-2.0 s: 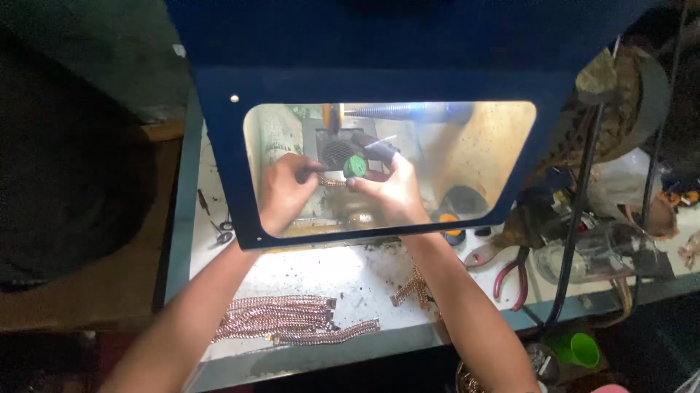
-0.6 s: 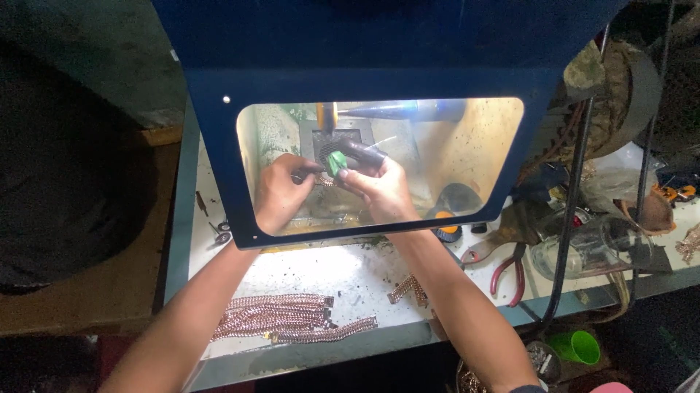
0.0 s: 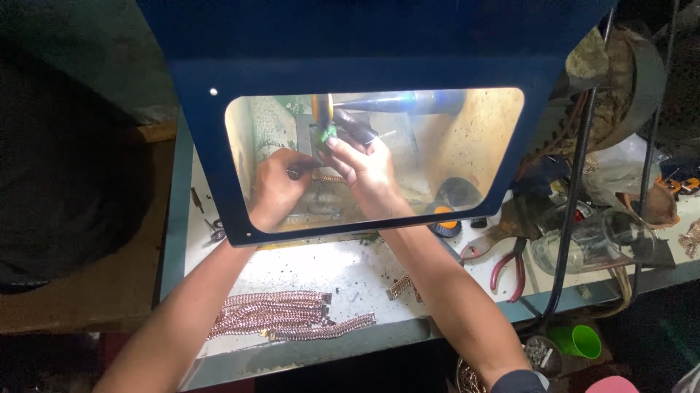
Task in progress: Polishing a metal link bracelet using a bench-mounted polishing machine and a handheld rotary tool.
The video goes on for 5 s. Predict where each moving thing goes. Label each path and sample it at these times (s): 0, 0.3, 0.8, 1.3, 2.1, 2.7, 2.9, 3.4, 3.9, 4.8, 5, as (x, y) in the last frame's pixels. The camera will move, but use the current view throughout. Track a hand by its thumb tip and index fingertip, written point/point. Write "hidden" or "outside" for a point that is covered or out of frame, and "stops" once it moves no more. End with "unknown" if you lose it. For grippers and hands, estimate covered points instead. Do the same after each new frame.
rose-gold metal link bracelet: (327, 179) (328, 178) (321, 178) (334, 178) (327, 166) (323, 138) stops
left hand: (310, 172)/(315, 161) (311, 170)/(316, 160) (309, 170)/(314, 161) (312, 167)/(314, 156) (319, 156)/(319, 147) (311, 134)/(309, 124) (310, 132)/(309, 119) stops
right hand: (324, 140)/(336, 117) (325, 140)/(338, 113) (319, 144)/(331, 119) (340, 144)/(363, 115) (328, 177)/(325, 165) (321, 143)/(317, 144) (320, 137)/(312, 139) (323, 138)/(317, 142) (320, 141)/(315, 148) (320, 148)/(314, 140) (320, 149)/(314, 142)

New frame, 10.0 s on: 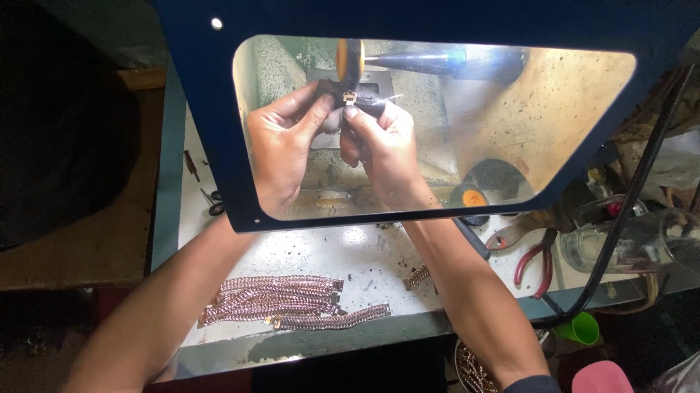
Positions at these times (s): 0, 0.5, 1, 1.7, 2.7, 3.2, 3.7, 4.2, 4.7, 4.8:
rose-gold metal link bracelet: (350, 98) (345, 97) (345, 99) (343, 119) (338, 134) (339, 127) (350, 104) stops
left hand: (336, 96)/(327, 75) (329, 90)/(319, 72) (328, 100)/(317, 76) (345, 130)/(336, 108) (340, 123)/(337, 110) (335, 106)/(337, 102) (341, 99)/(342, 81) (336, 100)/(344, 77) (334, 99)/(340, 78) (333, 100)/(338, 75)
right hand: (347, 110)/(336, 114) (343, 107)/(334, 113) (343, 112)/(329, 111) (337, 142)/(335, 114) (348, 128)/(341, 110) (334, 142)/(329, 132) (345, 100)/(338, 99) (348, 108)/(337, 102) (345, 104)/(335, 111) (344, 103)/(334, 112)

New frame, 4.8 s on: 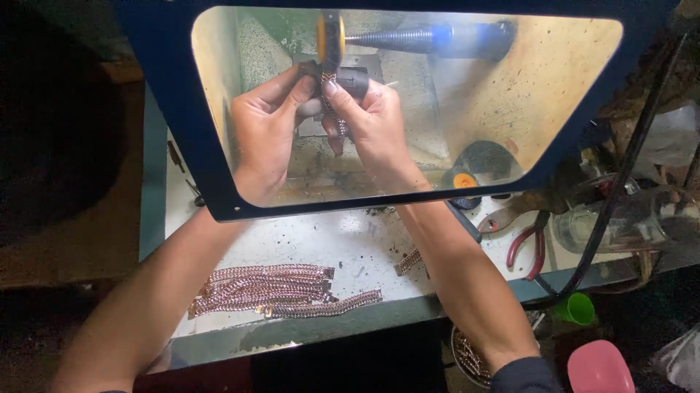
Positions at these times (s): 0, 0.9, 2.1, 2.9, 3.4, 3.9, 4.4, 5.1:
right hand: (327, 86)/(318, 95) (329, 91)/(321, 88) (331, 91)/(320, 88) (330, 92)/(314, 87) (325, 97)/(311, 81) (327, 89)/(310, 89) stops

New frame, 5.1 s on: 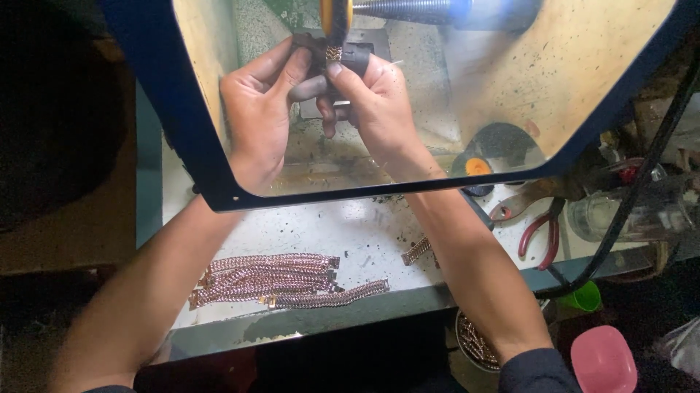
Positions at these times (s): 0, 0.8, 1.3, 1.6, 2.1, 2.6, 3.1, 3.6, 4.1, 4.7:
rose-gold metal link bracelet: (334, 56) (335, 51) (326, 44) (325, 47) (331, 65) (324, 78) (332, 104) (329, 96) (342, 93) (343, 84)
left hand: (307, 54)/(318, 31) (312, 50)/(314, 24) (304, 49)/(306, 25) (305, 50)/(313, 33) (309, 74)/(307, 49) (327, 91)/(324, 62) (319, 111)/(345, 77) (319, 98)/(343, 60) (326, 77)/(319, 49) (327, 64)/(324, 34)
right hand: (329, 63)/(312, 63) (334, 54)/(340, 77) (324, 56)/(321, 73) (324, 64)/(314, 71) (328, 88)/(310, 69) (332, 122)/(315, 104) (338, 96)/(338, 70) (330, 103)/(326, 77) (335, 78)/(329, 86) (338, 63)/(333, 69)

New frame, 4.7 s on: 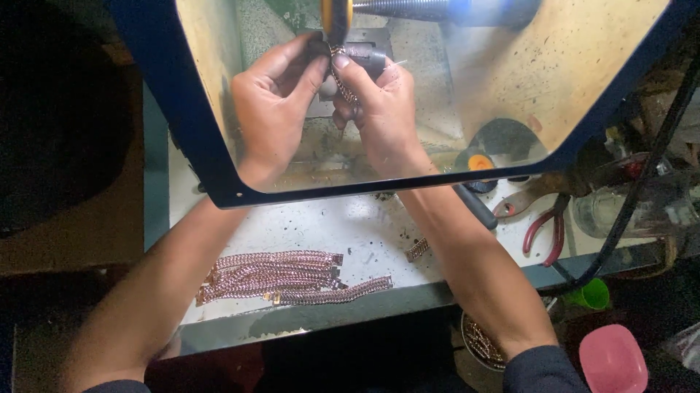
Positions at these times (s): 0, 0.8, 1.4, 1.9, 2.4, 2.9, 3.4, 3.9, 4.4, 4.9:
rose-gold metal link bracelet: (342, 81) (338, 74) (336, 73) (336, 73) (336, 72) (337, 65) stops
right hand: (338, 59)/(332, 66) (337, 73)/(324, 60) (339, 61)/(334, 70) (339, 65)/(331, 63) (340, 66)/(331, 61) (336, 72)/(331, 67) (336, 71)/(329, 66) (338, 65)/(333, 60) (339, 69)/(333, 63) (339, 72)/(334, 63)

